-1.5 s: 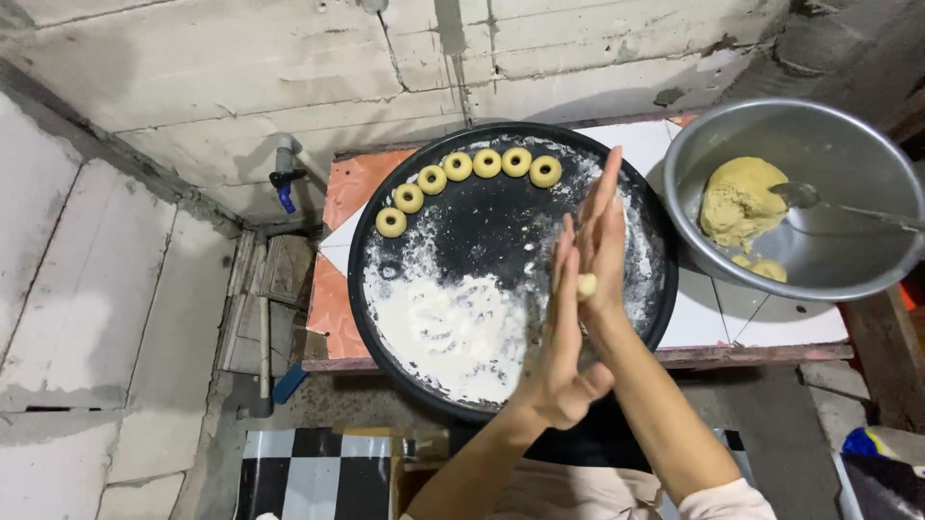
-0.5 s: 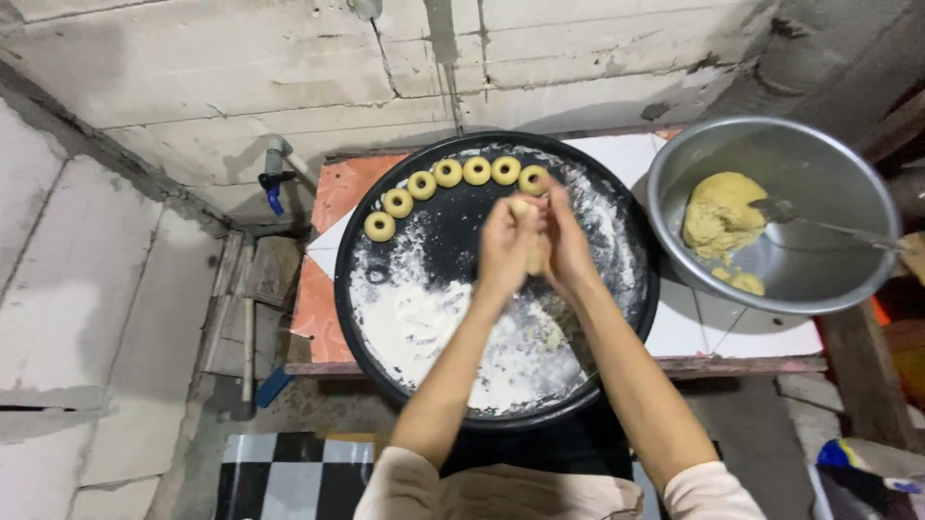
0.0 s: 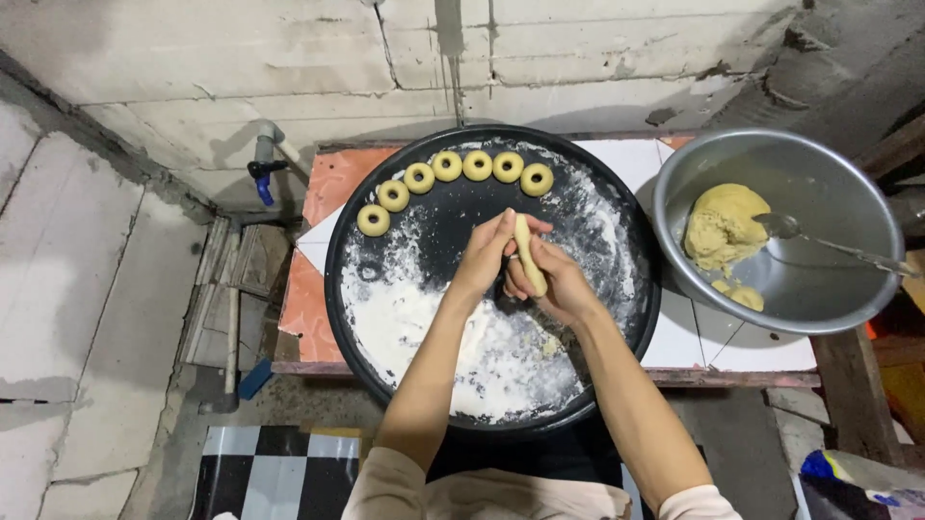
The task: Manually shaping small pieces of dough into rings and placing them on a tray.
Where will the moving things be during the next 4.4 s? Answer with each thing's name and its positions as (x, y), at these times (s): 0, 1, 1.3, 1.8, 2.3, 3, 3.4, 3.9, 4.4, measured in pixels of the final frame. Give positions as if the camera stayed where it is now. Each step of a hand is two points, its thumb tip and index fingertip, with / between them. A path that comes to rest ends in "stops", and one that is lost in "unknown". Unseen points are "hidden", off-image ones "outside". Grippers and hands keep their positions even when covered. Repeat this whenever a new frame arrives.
small piece of yellow dough: (528, 256) (521, 237) (515, 229) (512, 227) (499, 234) (484, 241) (469, 230) (489, 256) (523, 231)
left hand: (519, 201)/(551, 218) (521, 205)/(534, 247) (527, 215)/(547, 234) (514, 212)/(534, 228) (487, 203)/(511, 215) (447, 195)/(483, 203) (415, 198)/(442, 189) (460, 204)/(482, 199) (536, 234)/(541, 225)
right hand: (536, 235)/(505, 252) (525, 241)/(503, 235) (522, 236)/(509, 236) (510, 243)/(504, 257) (502, 250)/(495, 253) (507, 267)/(508, 221) (507, 267)/(489, 249) (502, 273)/(482, 252) (530, 234)/(542, 225)

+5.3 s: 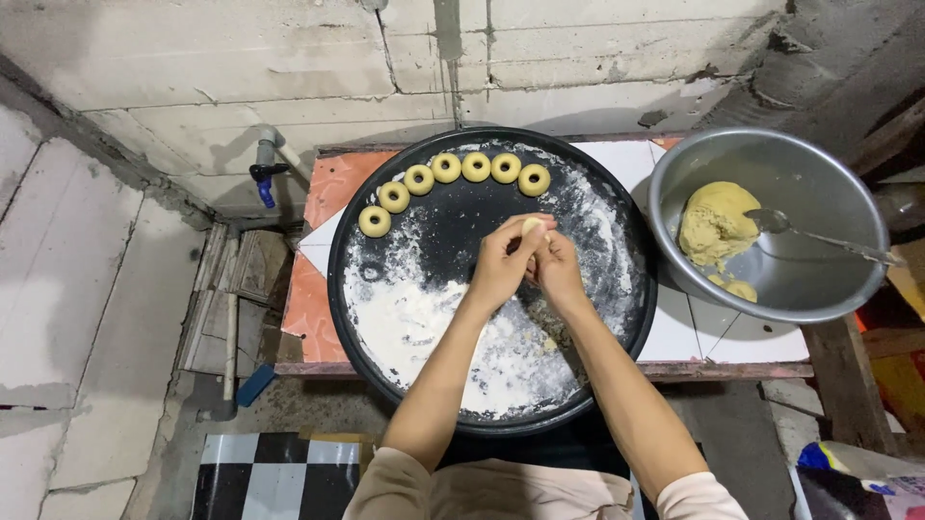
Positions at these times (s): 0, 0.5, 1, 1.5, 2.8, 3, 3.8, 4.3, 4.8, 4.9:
small piece of yellow dough: (532, 228) (518, 221) (499, 225) (486, 232) (491, 224) (482, 226) (493, 245) (516, 246) (567, 247) (565, 246)
left hand: (546, 225)/(557, 227) (535, 219)/(549, 219) (490, 204)/(509, 201) (457, 196)/(482, 185) (497, 216)/(499, 195) (487, 214)/(494, 205) (485, 203)/(482, 198) (458, 203)/(503, 177) (472, 195)/(524, 192) (475, 196)/(526, 195)
right hand: (535, 227)/(528, 249) (522, 235)/(520, 249) (507, 241)/(505, 256) (501, 258)/(506, 218) (536, 231)/(530, 216) (537, 231)/(531, 217) (533, 230)/(519, 218) (496, 252)/(495, 223) (587, 208)/(561, 239) (600, 206)/(583, 249)

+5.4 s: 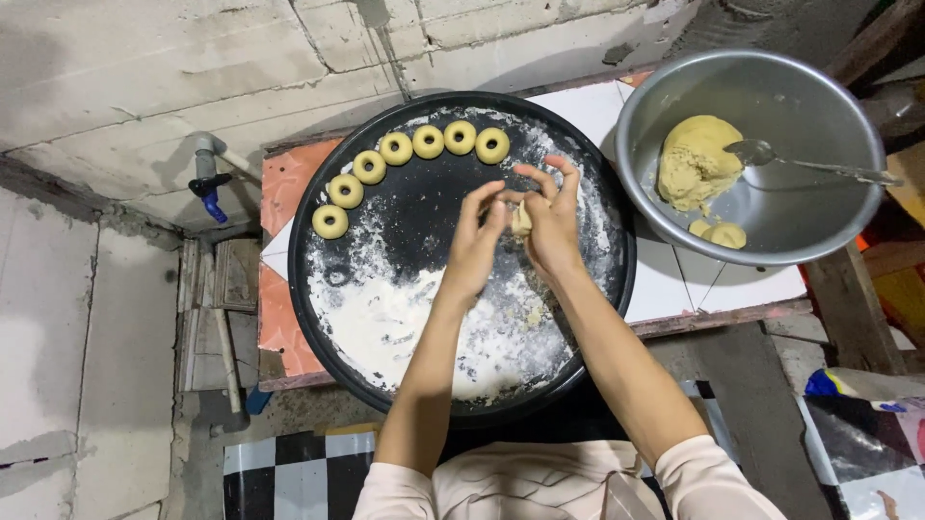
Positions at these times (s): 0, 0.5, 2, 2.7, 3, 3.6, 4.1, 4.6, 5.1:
small piece of yellow dough: (520, 220) (521, 214) (431, 219) (456, 229) (470, 231) (502, 219) (514, 216) (522, 212) (532, 211)
left hand: (502, 206)/(504, 187) (535, 231)/(520, 192) (396, 193)/(431, 237) (471, 231)/(451, 189) (422, 200)/(463, 173) (427, 187)/(477, 175) (439, 189)/(475, 180) (452, 190)/(481, 181) (477, 192)/(498, 183)
right hand: (527, 197)/(549, 159) (559, 172)/(532, 135) (502, 202)/(470, 205) (493, 218)/(482, 186) (450, 254)/(456, 197) (512, 198)/(498, 220) (517, 200)/(515, 171) (506, 189)/(499, 186) (546, 174)/(525, 221)

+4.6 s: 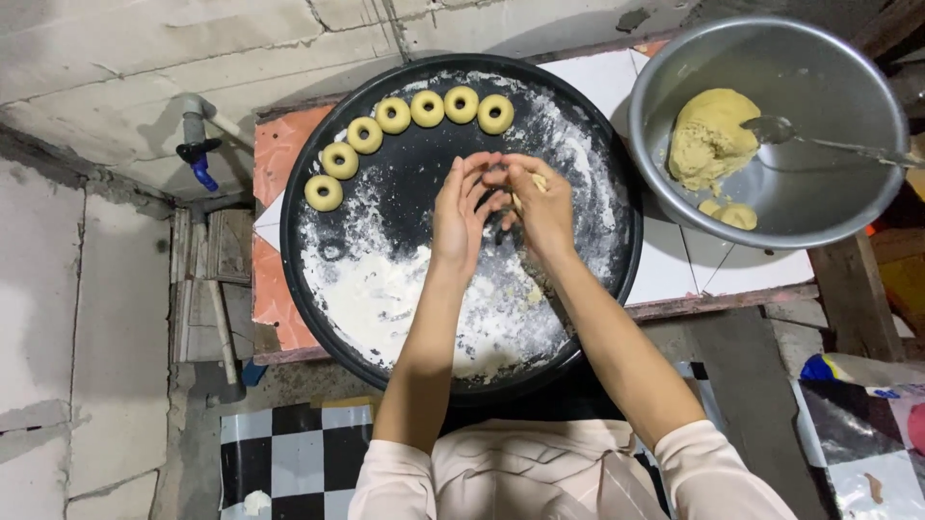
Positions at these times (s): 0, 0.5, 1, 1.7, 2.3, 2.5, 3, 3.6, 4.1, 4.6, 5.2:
small piece of yellow dough: (530, 188) (541, 187) (521, 203) (511, 201) (519, 212) (537, 201) (485, 185) (466, 196) (474, 206) (517, 183) (513, 184)
left hand: (458, 161)/(488, 154) (484, 165)/(506, 156) (493, 171)/(498, 157) (471, 165)/(481, 153) (505, 177)/(505, 158) (553, 203)/(545, 171) (484, 170)/(503, 165) (433, 160)/(464, 154) (463, 172)/(466, 163) (431, 163)/(475, 146) (442, 166)/(464, 149)
right hand: (515, 162)/(507, 159) (557, 148)/(533, 197) (535, 156)/(509, 196) (522, 162)/(515, 170) (523, 181)/(549, 155) (541, 165)/(562, 150) (561, 156)/(537, 151) (528, 165)/(506, 169) (470, 211)/(476, 162) (510, 181)/(502, 196) (508, 183)/(502, 160)

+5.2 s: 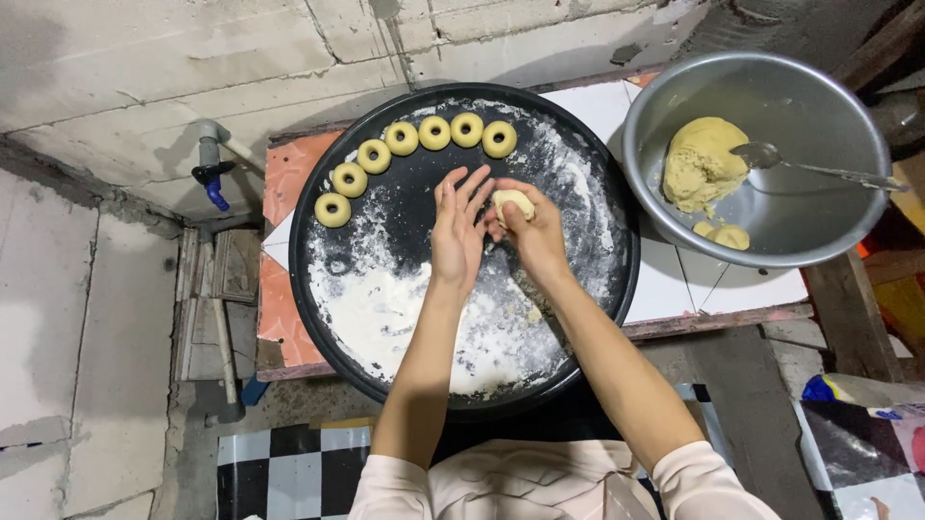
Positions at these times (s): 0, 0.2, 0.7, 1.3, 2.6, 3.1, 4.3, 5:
small piece of yellow dough: (512, 204) (516, 207) (523, 206) (515, 228) (447, 207) (479, 226) (524, 209) (521, 228)
left hand: (444, 186)/(465, 171) (452, 185)/(477, 173) (445, 184)/(476, 175) (497, 190)/(498, 179) (416, 181)/(449, 187) (475, 195)/(477, 163) (429, 182)/(471, 152) (449, 182)/(473, 163)
right hand: (506, 203)/(501, 181) (510, 197)/(500, 191) (500, 203)/(504, 174) (516, 198)/(527, 169) (535, 192)/(521, 187) (484, 219)/(485, 186) (512, 213)/(511, 188) (528, 196)/(532, 180)

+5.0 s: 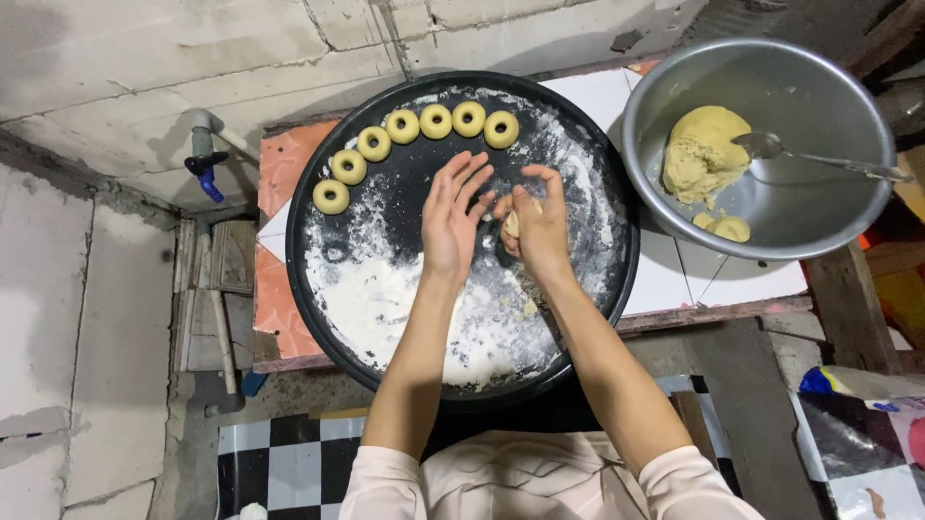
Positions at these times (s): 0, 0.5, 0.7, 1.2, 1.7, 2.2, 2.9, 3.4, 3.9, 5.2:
small piece of yellow dough: (517, 220) (532, 211) (499, 198) (485, 206) (472, 214) (515, 187) (484, 208) (505, 209) (525, 210) (521, 232)
left hand: (444, 173)/(469, 153) (525, 199)/(530, 179) (515, 195)/(523, 183) (423, 176)/(452, 223) (426, 178)/(446, 156) (436, 174)/(457, 154) (519, 190)/(472, 149) (454, 173)/(480, 151) (543, 219)/(533, 175) (537, 242)/(511, 154)
right hand: (525, 187)/(529, 171) (595, 175)/(563, 141) (569, 177)/(539, 155) (538, 182)/(506, 171) (459, 240)/(465, 184) (504, 192)/(499, 182) (512, 193)/(520, 152) (544, 172)/(533, 192) (570, 170)/(572, 147) (565, 181)/(532, 130)

